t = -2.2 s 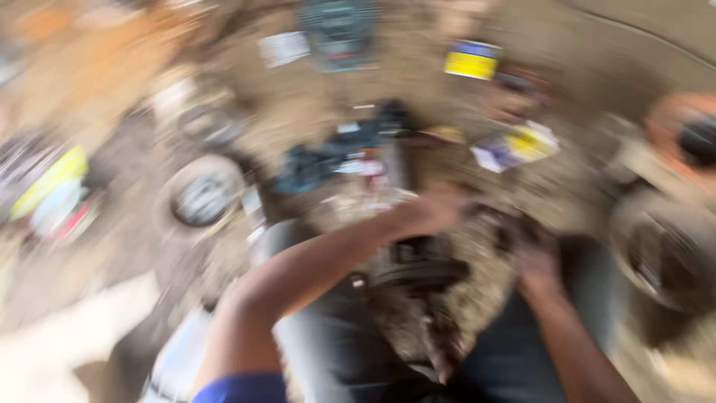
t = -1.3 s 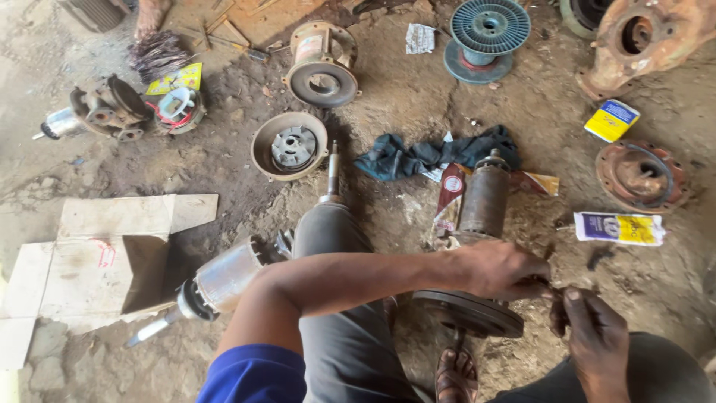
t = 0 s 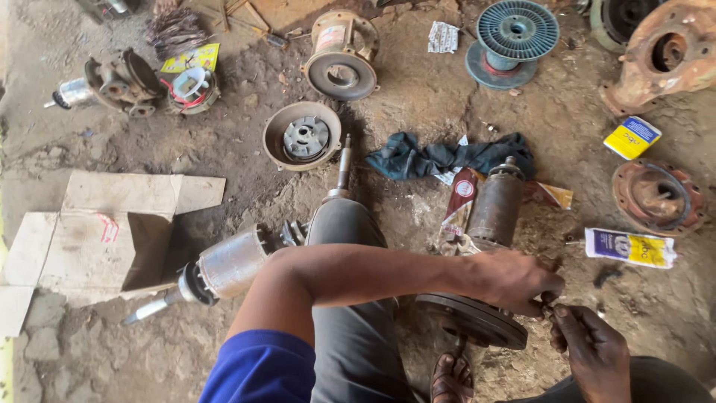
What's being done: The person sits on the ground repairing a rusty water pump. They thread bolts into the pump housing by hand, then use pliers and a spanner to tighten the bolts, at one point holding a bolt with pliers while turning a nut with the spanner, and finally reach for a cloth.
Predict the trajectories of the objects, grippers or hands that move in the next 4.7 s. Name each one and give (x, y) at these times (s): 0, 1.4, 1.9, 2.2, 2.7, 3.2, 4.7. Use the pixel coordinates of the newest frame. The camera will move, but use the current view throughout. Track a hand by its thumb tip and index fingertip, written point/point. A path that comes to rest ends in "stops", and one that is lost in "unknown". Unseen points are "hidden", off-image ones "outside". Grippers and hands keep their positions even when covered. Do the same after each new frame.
threaded stud bolt with nut: (547, 309) (552, 304) (550, 284) (548, 273) (547, 255) (559, 254) hidden
left hand: (538, 311)/(546, 293) (537, 300)/(534, 290) (537, 251)/(535, 240) (552, 261)/(549, 250) (539, 267)/(541, 254) (558, 259)/(560, 240) outside/(566, 388)
right hand: (563, 316)/(555, 315) (562, 317)/(563, 306) (487, 308)/(533, 262) (496, 298)/(533, 249) (548, 268)/(550, 250) (557, 273)/(560, 253) (574, 245)/(577, 234)

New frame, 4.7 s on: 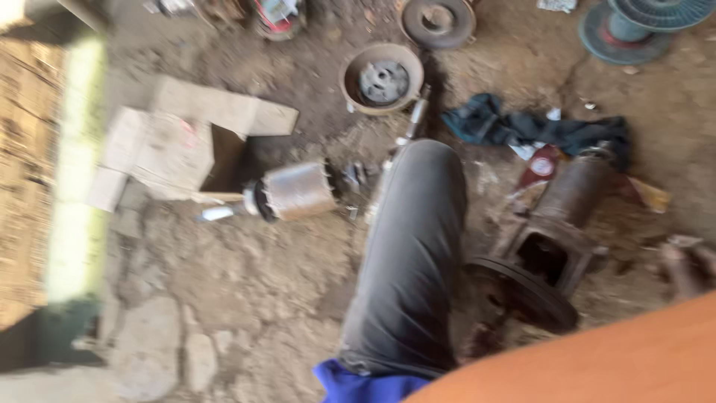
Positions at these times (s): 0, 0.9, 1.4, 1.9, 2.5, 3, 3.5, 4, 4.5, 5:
red-handled pliers: hidden hidden hidden hidden hidden hidden hidden hidden (492, 195) (510, 191)
large open-ended steel spanner: hidden hidden hidden hidden (607, 285) (616, 289) (625, 293) (682, 290) outside (710, 283)
threaded stud bolt with nut: hidden (567, 237) (570, 250) (558, 217) (554, 233) (574, 245) (593, 279) (649, 295) outside (667, 291)
left hand: (610, 394)/(622, 376) (579, 243)/(574, 241) (575, 244)/(581, 250) (558, 220)/(560, 219) (549, 240)/(546, 224) (564, 254)/(561, 240) (588, 283)/(590, 271) (408, 105)/(419, 116) (508, 187)/(484, 192) (531, 181)/(498, 185)
right hand: (671, 241)/(679, 230) (585, 256)/(587, 242) (570, 276)/(584, 255) (541, 295)/(542, 281) (604, 298)/(601, 290) (618, 309)/(639, 308) (642, 294)/(618, 288) (700, 303)/(681, 300) outside (660, 299)/(674, 295)

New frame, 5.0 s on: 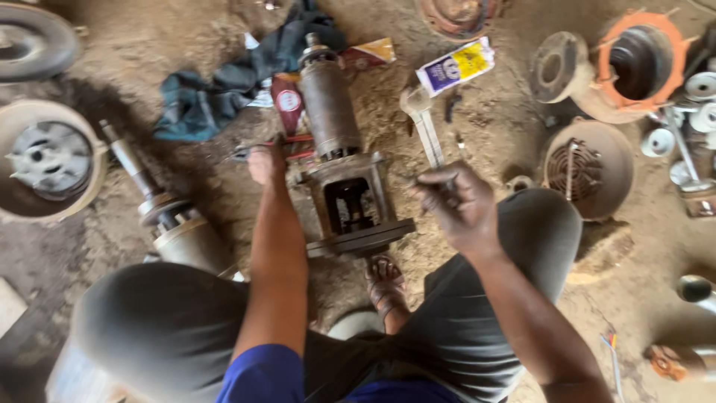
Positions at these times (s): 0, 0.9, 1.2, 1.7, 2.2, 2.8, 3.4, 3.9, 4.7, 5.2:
red-handled pliers: (280, 148) (274, 196) (336, 272) (385, 291) (401, 294) (373, 279) (349, 307) (372, 321) (389, 346) (383, 356)
large open-ended steel spanner: (432, 151) (407, 196) (450, 194) (439, 197) (434, 204) (432, 204) (405, 291) (398, 311) (405, 339) (397, 352)
threaded stud bolt with nut: (416, 182) (396, 223) (442, 224) (412, 222) (404, 226) (379, 228) (351, 264) (372, 269) (394, 303) (386, 315)
left hand: (285, 127)/(268, 151) (291, 209)/(284, 178) (354, 292)/(348, 251) (400, 303)/(399, 287) (420, 312)/(416, 298) (401, 295)/(367, 278) (371, 310)/(371, 308) (392, 340)/(394, 339) (406, 365)/(406, 356) (404, 377)/(407, 369)
right hand: (417, 193)/(422, 181) (415, 234)/(422, 225) (440, 239)/(449, 225) (426, 231)/(424, 213) (408, 235)/(408, 219) (407, 242)/(404, 215) (421, 318)/(407, 306) (402, 310)/(415, 331) (405, 321)/(406, 335) (389, 345)/(392, 331)

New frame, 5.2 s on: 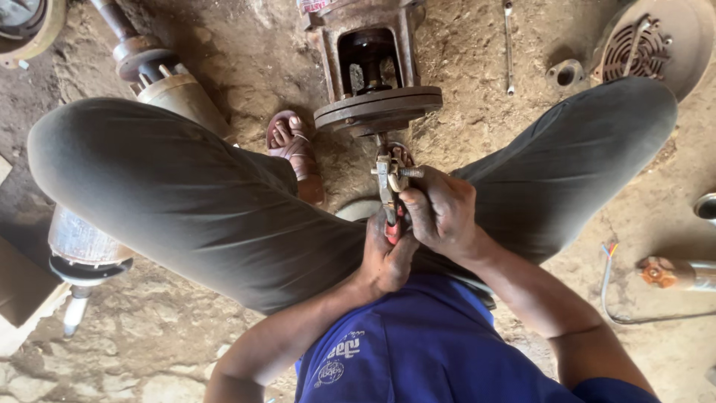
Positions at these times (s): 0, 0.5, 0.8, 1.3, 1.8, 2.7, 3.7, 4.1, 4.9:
red-handled pliers: (390, 215) (392, 222) (394, 219) (417, 226) (417, 219) (420, 208) (439, 190) (443, 194) (434, 183)
large open-ended steel spanner: (409, 201) (414, 206) (418, 190) (452, 159) (452, 120) hidden (475, 112) (501, 116) (505, 130)
threaded stud bolt with nut: (398, 172) (399, 179) (400, 175) (433, 179) (435, 169) (444, 154) (472, 154) (475, 159) (459, 137)
left hand: (412, 236)/(416, 228) (410, 242)/(414, 242) (419, 244)/(417, 244) (441, 266)/(429, 251) (439, 259)/(429, 246) (437, 244)/(427, 229) (439, 224)/(437, 209) (442, 225)/(441, 209) (446, 221)/(441, 207)
right hand: (403, 191)/(406, 182) (404, 192)/(406, 180) (407, 193)/(411, 168) (427, 136)/(439, 137) (432, 55)/(456, 66) unknown

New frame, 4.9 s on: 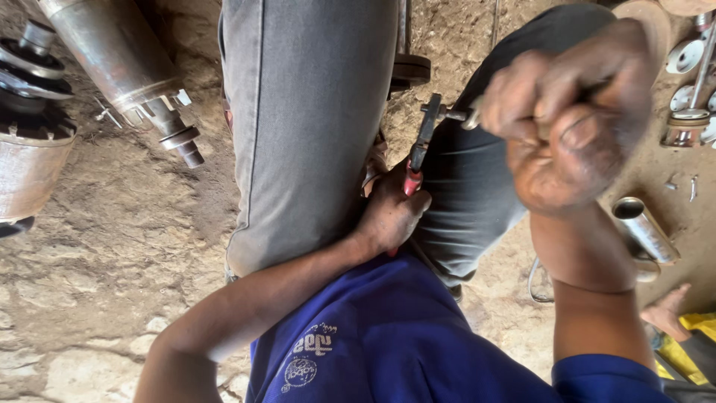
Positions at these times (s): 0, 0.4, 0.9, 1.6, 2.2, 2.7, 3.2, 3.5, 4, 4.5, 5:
red-handled pliers: (417, 159) (417, 162) (378, 141) (365, 127) (364, 157) (365, 175) (367, 185) (369, 189) (365, 185) (356, 185) (359, 161)
large open-ended steel spanner: (531, 110) (617, 65) (487, 156) (496, 206) (601, 288) (519, 260) (456, 239) (434, 232) (647, 327) (450, 165) (476, 223)
threaded stud bolt with nut: (450, 113) (444, 104) (393, 89) (397, 117) (400, 142) (412, 179) (414, 193) (413, 193) (411, 192) (401, 169) (392, 146)
left hand: (425, 199)/(421, 185) (424, 197)/(416, 189) (384, 170)/(376, 153) (376, 159)/(374, 135) (376, 161)/(351, 141) (366, 169)/(338, 148) (368, 160)/(349, 160) (373, 167)/(352, 159) (371, 168)/(350, 163) (383, 190)/(359, 160) (376, 170)/(354, 149)
right hand: (542, 86)/(568, 85) (606, 68)/(613, 62) (474, 158)/(463, 158) (446, 177)/(439, 179) (434, 216)/(428, 217) (464, 267)/(454, 256) (451, 271)/(441, 257) (458, 272)/(445, 257) (483, 281)/(483, 277) (440, 201)/(414, 196) (432, 194)/(423, 196)

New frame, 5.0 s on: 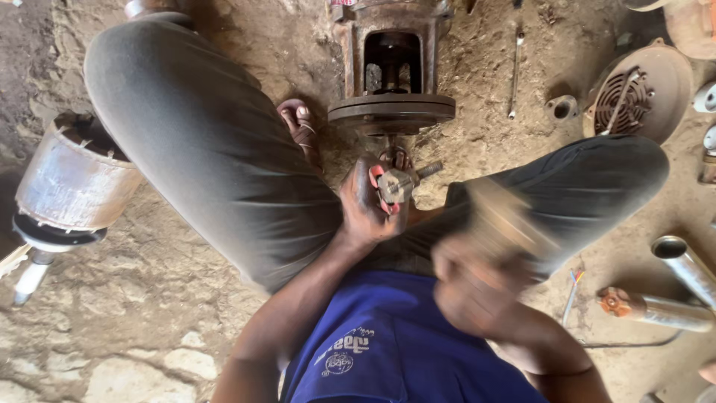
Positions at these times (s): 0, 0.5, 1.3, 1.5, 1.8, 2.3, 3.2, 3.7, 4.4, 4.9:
red-handled pliers: (389, 187) (375, 182) (364, 172) (365, 174) (363, 170) (359, 165) (373, 181) (374, 182) (401, 190) (413, 203)
large open-ended steel spanner: (492, 241) (575, 282) (462, 248) (442, 226) (407, 192) (427, 213) (400, 195) (386, 193) (428, 168) (465, 125)
threaded stud bolt with nut: (418, 175) (391, 158) (369, 142) (364, 139) (364, 132) (349, 113) (371, 137) (376, 143) (407, 138) (424, 134)
left hand: (404, 194)/(385, 176) (392, 182)/(376, 159) (383, 175)/(375, 157) (386, 181)/(375, 160) (382, 180)/(371, 163) (383, 170)/(370, 164) (409, 201)/(401, 185) (403, 187)/(403, 175) (422, 210)/(416, 198) (438, 238)/(433, 218)
right hand: (453, 213)/(445, 216) (446, 276)/(438, 255) (431, 243)/(426, 240) (418, 228)/(419, 206) (417, 217)/(413, 206) (427, 209)/(417, 197) (416, 196)/(400, 231) (399, 190)/(394, 227) (430, 142)/(423, 135) (449, 149)/(470, 127)

